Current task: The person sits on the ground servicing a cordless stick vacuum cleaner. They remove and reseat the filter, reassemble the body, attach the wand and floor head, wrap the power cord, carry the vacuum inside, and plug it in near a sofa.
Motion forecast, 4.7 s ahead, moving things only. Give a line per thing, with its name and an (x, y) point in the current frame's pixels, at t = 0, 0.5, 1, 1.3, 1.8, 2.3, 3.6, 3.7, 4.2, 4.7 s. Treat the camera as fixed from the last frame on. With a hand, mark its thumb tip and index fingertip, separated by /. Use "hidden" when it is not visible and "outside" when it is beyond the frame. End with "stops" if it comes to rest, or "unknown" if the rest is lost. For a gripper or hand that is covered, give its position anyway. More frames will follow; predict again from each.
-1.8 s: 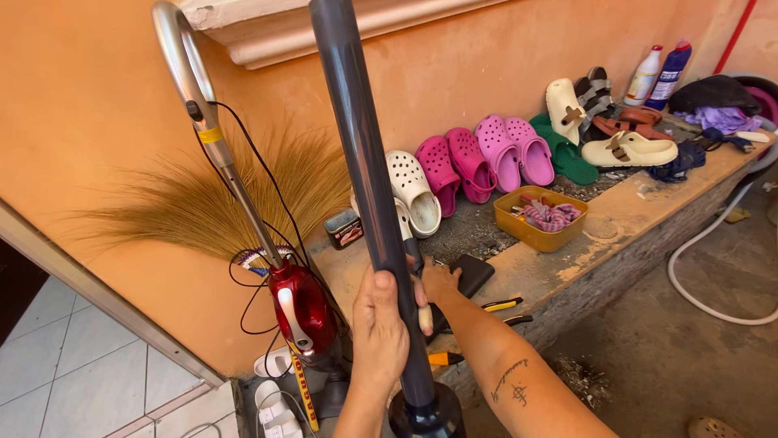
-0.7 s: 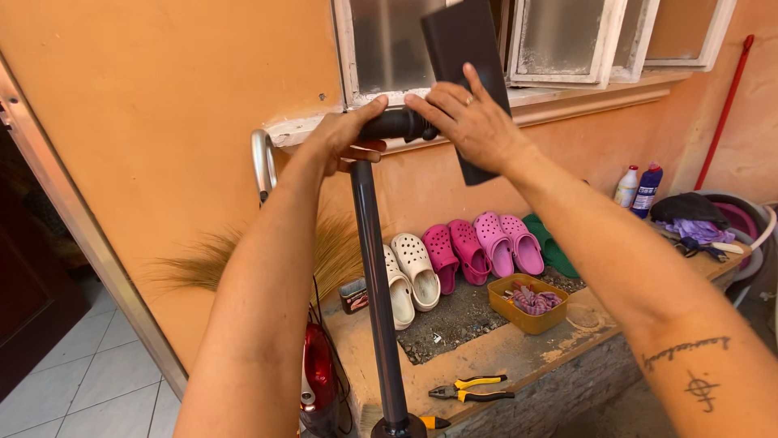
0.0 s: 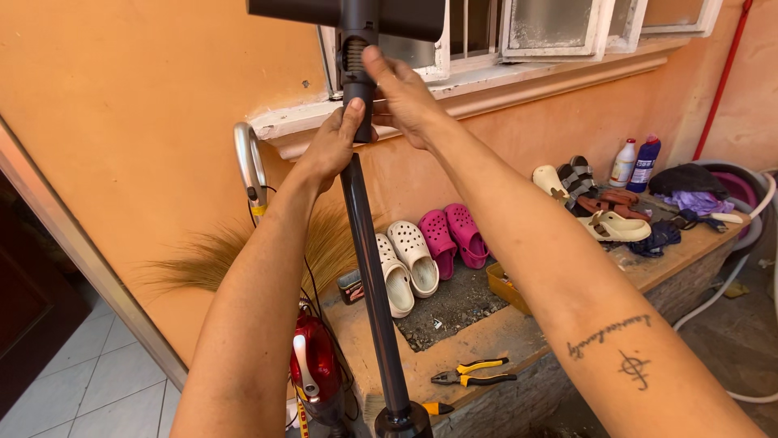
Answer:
dark grey stick vacuum: (391, 377) (398, 385) (397, 381) (396, 377) (399, 375) (395, 333) (399, 385) (400, 386) (404, 395) (407, 424)
black vacuum floor head: (353, 12) (336, 31) (352, 44) (337, 33) (323, 14) (348, 27) (336, 60) (333, 61) (335, 76) (368, 148)
left hand: (357, 98)/(370, 122) (364, 114)/(369, 128) (383, 118)/(378, 121) (384, 121)/(366, 125) (363, 118)/(363, 127) (329, 145)/(380, 149) (353, 201)/(383, 222) (351, 201)/(383, 222) (352, 200)/(383, 222) (359, 282)/(380, 267)
right hand: (376, 56)/(375, 65) (331, 44)/(341, 82) (335, 11)/(324, 37) (321, 22)/(341, 57) (336, 35)/(332, 56) (362, 44)/(349, 79) (374, 86)/(331, 113) (373, 86)/(330, 116) (373, 93)/(333, 126) (373, 128)/(354, 151)

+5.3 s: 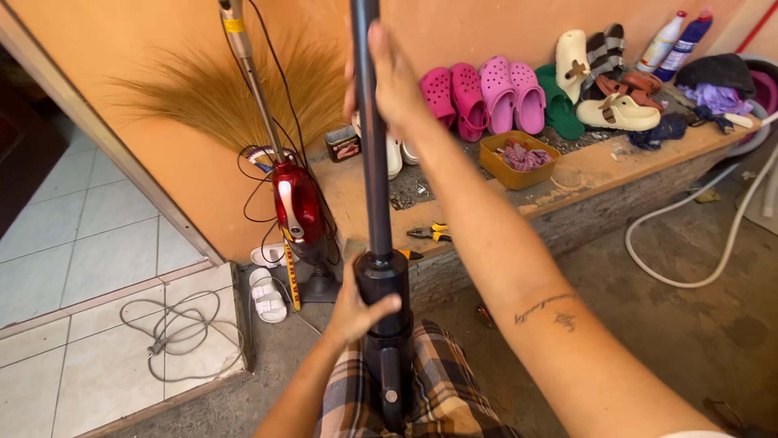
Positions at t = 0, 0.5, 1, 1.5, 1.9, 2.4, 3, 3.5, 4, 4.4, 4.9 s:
dark grey stick vacuum: (383, 282) (391, 260) (431, 206) (429, 220) (431, 214) (408, 169) (347, 218) (334, 260) (318, 291) (307, 228) (294, 187)
black vacuum floor head: hidden hidden outside (774, 111) outside (553, 360) (391, 388) (383, 427) (329, 410) (317, 364) (303, 309)
grey power cord: (180, 332) (180, 332) (180, 332) (180, 332) (180, 332) (180, 332) (180, 332) (180, 332) (180, 332) (167, 330) (171, 317)
left hand: (405, 294)/(365, 244) (414, 285)/(382, 235) (411, 240)/(389, 194) (324, 278)/(314, 254) (258, 155)/(299, 157) outside (343, 61)/(341, 59) (321, 161)/(319, 157) (318, 225)/(289, 190) (265, 266)/(269, 267) (208, 214)/(222, 217)
right hand: (382, 40)/(353, 54) (403, 173)/(381, 188) (519, 129)/(482, 142) (541, 185)/(504, 186) (528, 205)/(498, 199) (451, 214)/(411, 212) (437, 154)/(420, 157) (308, 111)/(310, 128) (400, 145)/(389, 176) (363, 101)/(361, 125) (292, 99)/(295, 105)

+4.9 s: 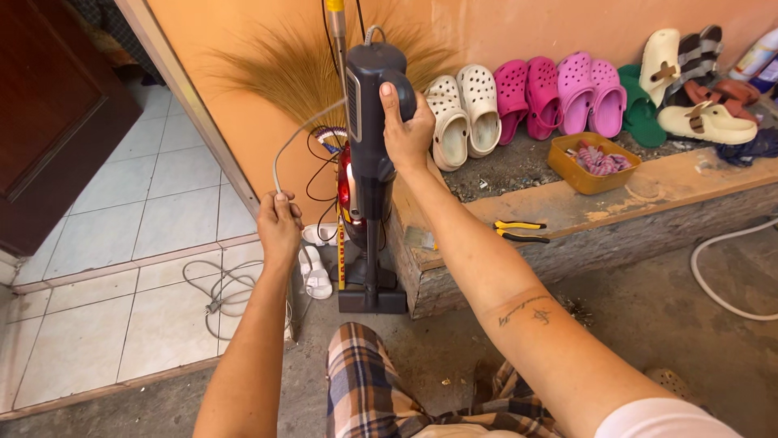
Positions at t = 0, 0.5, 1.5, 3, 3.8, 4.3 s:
dark grey stick vacuum: (374, 176) (368, 167) (373, 168) (376, 158) stops
black vacuum floor head: (372, 301) (368, 301) (357, 311) (364, 315) stops
grey power cord: (237, 292) (238, 283) (251, 264) (255, 271) (269, 212) (332, 244)
left hand: (280, 196)/(291, 200) (313, 206)/(324, 207) (343, 233)/(348, 229) (310, 223)/(333, 233) (61, 352)/(63, 375) (323, 208)/(307, 207)
right hand: (387, 87)/(385, 94) (382, 108)/(385, 118) (381, 131)/(388, 107) (345, 275)/(348, 277) (419, 102)/(424, 115) (313, 181)/(316, 214)

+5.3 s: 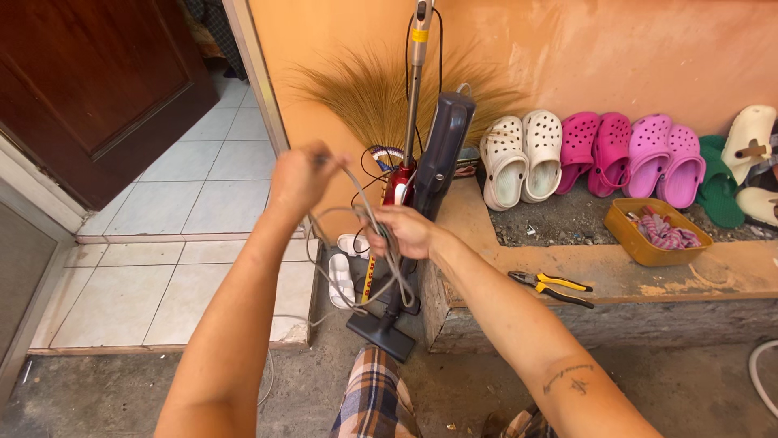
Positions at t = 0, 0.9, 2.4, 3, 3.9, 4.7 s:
black vacuum floor head: (381, 335) (381, 335) (381, 335) (381, 335) (381, 335) (394, 316)
grey power cord: (389, 262) (426, 206) (378, 243) (418, 230) (454, 142) (447, 178)
left hand: (347, 162)/(323, 169) (261, 269)/(233, 275) (374, 208)/(347, 214) (407, 189)/(397, 199) (431, 107)/(424, 121) (461, 151)/(447, 151)
right hand: (371, 205)/(363, 224) (421, 146)/(415, 153) (372, 196)/(368, 212) (414, 175)/(409, 177) (482, 73)/(483, 70) (459, 108)/(450, 113)

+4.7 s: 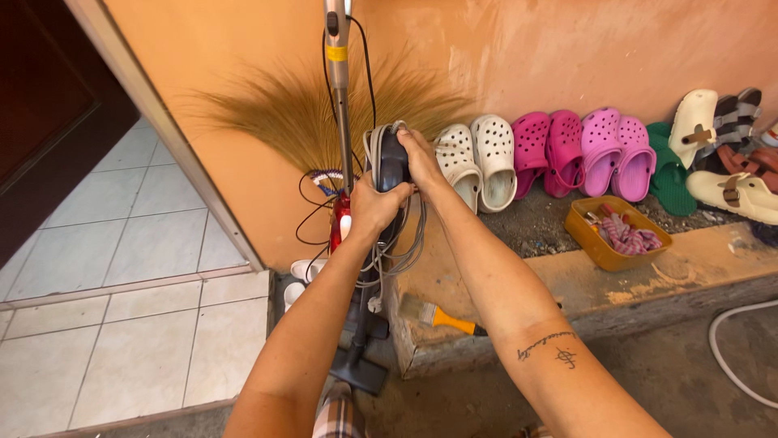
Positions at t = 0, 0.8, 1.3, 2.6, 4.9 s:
dark grey stick vacuum: (387, 231) (338, 299) (398, 265) (385, 219) (385, 219)
black vacuum floor head: (357, 371) (354, 387) (354, 382) (355, 369) (355, 369)
grey power cord: (396, 213) (328, 336) (412, 247) (483, 224) (489, 263)
black power cord: (310, 219) (310, 219) (310, 219) (310, 219) (250, 154)
left hand: (407, 187)/(392, 185) (327, 279)/(322, 274) (408, 211)/(401, 208) (460, 201)/(466, 186) (264, 139)/(261, 145)
right hand: (401, 132)/(392, 135) (347, 223)/(335, 201) (429, 182)/(435, 164) (525, 231)/(524, 221) (360, 309)/(355, 308)

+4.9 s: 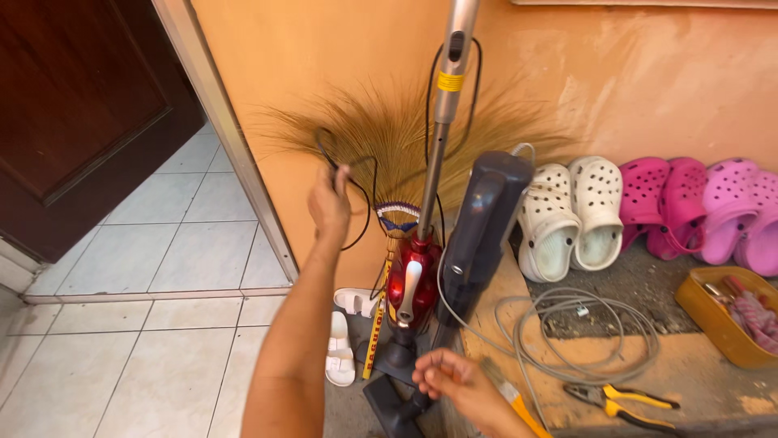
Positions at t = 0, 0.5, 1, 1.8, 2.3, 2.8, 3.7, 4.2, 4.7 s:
grey power cord: (581, 338) (581, 338) (581, 338) (581, 338) (602, 364) (592, 327) (633, 369) (684, 330) (677, 252)
black power cord: (350, 195) (350, 199) outside (389, 351) (404, 373) outside (508, 350) (525, 325) (474, 338)
yellow-handled paintbrush: (517, 404) (517, 404) (517, 404) (517, 404) (517, 404) (517, 404) (567, 388) (749, 299) (728, 296)
yellow and black pliers: (617, 403) (617, 403) (617, 403) (617, 403) (617, 403) (617, 403) (590, 378) outside (755, 302)
left hand: (345, 170)/(338, 175) outside (537, 99)/(515, 195) (380, 355)/(377, 349) (462, 419)/(453, 423) (503, 389)/(490, 383) (536, 366)/(540, 384) (538, 342)/(544, 363) (495, 366)/(491, 406)
right hand: (429, 373)/(422, 369) (428, 364)/(419, 352) (442, 423)/(442, 283) outside outside (535, 331)/(519, 344) (585, 406)/(591, 381) outside (558, 370)/(563, 327)

